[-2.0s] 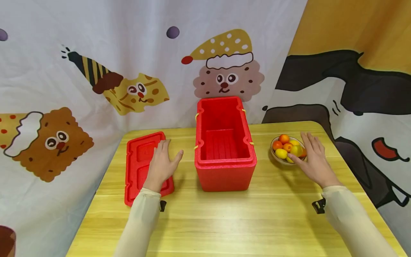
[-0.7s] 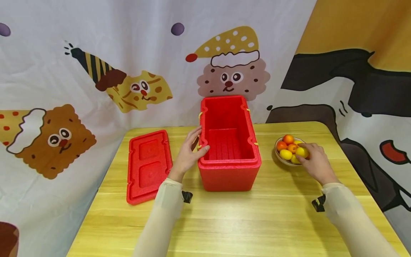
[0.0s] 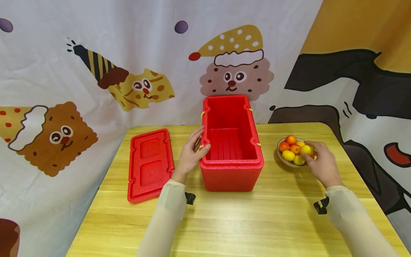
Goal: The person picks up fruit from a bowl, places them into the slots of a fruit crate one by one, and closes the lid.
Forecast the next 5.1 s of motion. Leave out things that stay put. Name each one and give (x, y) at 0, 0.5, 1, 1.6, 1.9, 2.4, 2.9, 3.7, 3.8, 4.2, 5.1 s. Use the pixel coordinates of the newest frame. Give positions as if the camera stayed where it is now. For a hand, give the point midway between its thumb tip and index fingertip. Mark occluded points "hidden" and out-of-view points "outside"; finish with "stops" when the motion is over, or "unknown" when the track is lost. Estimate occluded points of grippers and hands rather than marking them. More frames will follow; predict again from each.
small yellow lemon: (306, 150) (302, 143) (284, 117) (250, 90) (234, 92) (223, 96) (224, 127) stops
right hand: (306, 148) (302, 141) (282, 115) (248, 91) (231, 93) (220, 98) (223, 100) (232, 91) (238, 89) (257, 97) (298, 131)

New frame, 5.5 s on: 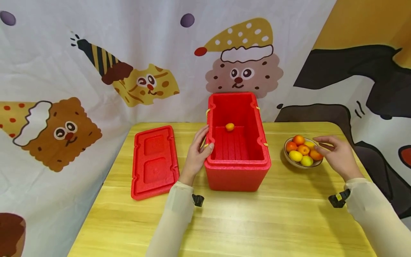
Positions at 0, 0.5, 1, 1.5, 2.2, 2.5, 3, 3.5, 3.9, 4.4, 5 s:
red-orange fruit: (316, 154) (316, 154) (317, 155) (316, 154) (317, 154) (317, 153) (324, 132) (307, 93) (283, 80) (249, 79) (241, 94)
right hand: (317, 142) (320, 150) (317, 153) (318, 156) (317, 154) (318, 153) (328, 130) (309, 92) (284, 78) (248, 77) (240, 96)

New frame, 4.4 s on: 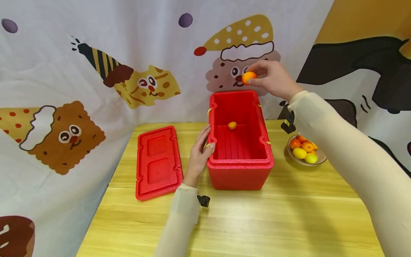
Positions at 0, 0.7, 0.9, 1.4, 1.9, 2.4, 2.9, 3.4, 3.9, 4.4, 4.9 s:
red-orange fruit: (249, 78) (242, 93) (243, 96) (241, 126) stops
right hand: (248, 75) (241, 94) (242, 97) (242, 97) (252, 89) (283, 100) (305, 121) (303, 144) (299, 152) (298, 154) (301, 151)

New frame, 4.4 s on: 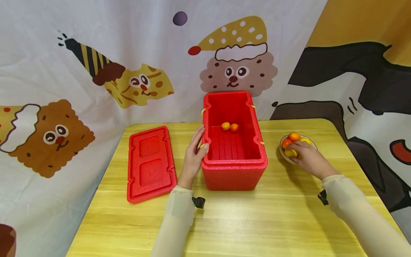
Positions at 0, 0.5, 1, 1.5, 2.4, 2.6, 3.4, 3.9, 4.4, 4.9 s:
small yellow lemon: (290, 153) (291, 150) (294, 129) (283, 107) (246, 81) (238, 84) (227, 89) (234, 133) (234, 133) hidden
right hand: (290, 154) (293, 151) (296, 127) (286, 104) (248, 78) (239, 80) (228, 85) (229, 86) (229, 89) (232, 94)

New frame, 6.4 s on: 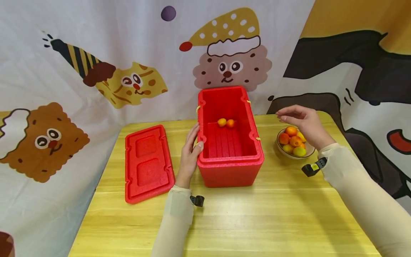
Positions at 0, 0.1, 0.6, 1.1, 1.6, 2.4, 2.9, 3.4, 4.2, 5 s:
orange-yellow fruit: (295, 141) (295, 141) (295, 141) (295, 141) (295, 142) (295, 142) (298, 139) (300, 132) (287, 107) (266, 82)
right hand: (282, 115) (286, 117) (298, 130) (299, 136) (297, 141) (297, 140) (301, 137) (305, 129) (293, 104) (270, 78)

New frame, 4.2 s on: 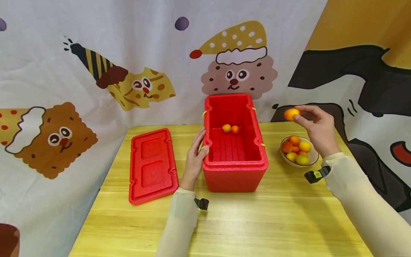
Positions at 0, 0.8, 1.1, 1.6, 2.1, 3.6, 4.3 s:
orange-yellow fruit: (292, 114) (273, 90) (260, 82) (235, 80) (243, 160) stops
right hand: (298, 112) (276, 86) (263, 77) (236, 75) (229, 80) (246, 88) (269, 97)

